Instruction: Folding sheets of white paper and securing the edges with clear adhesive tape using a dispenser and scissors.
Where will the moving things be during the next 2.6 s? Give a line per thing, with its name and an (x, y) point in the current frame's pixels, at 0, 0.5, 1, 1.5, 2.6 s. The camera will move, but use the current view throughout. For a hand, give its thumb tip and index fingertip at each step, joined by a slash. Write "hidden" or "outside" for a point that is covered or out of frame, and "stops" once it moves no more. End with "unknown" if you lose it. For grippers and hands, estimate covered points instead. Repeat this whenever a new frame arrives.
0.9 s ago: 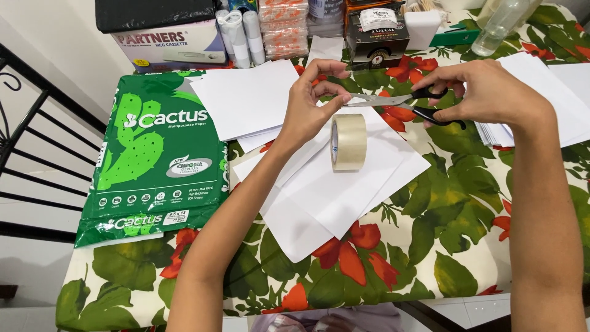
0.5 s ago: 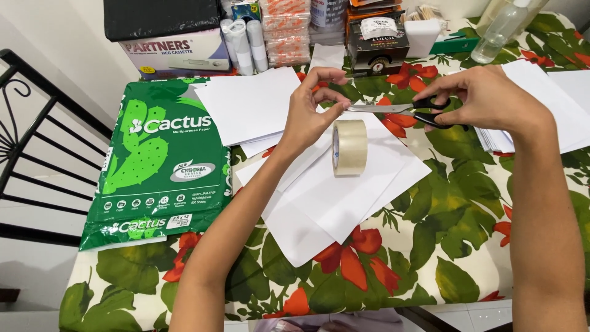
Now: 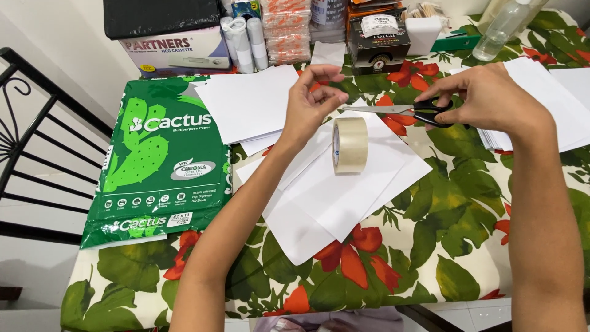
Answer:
black-handled scissors: (407, 110) (406, 108) (405, 108) (419, 113) (405, 112)
left hand: (346, 96)/(337, 73) (348, 109)/(339, 55) stops
right hand: (439, 119)/(419, 100) (438, 118)/(418, 101) (440, 120)/(420, 97) (444, 137)/(423, 106) (434, 124)/(415, 101)

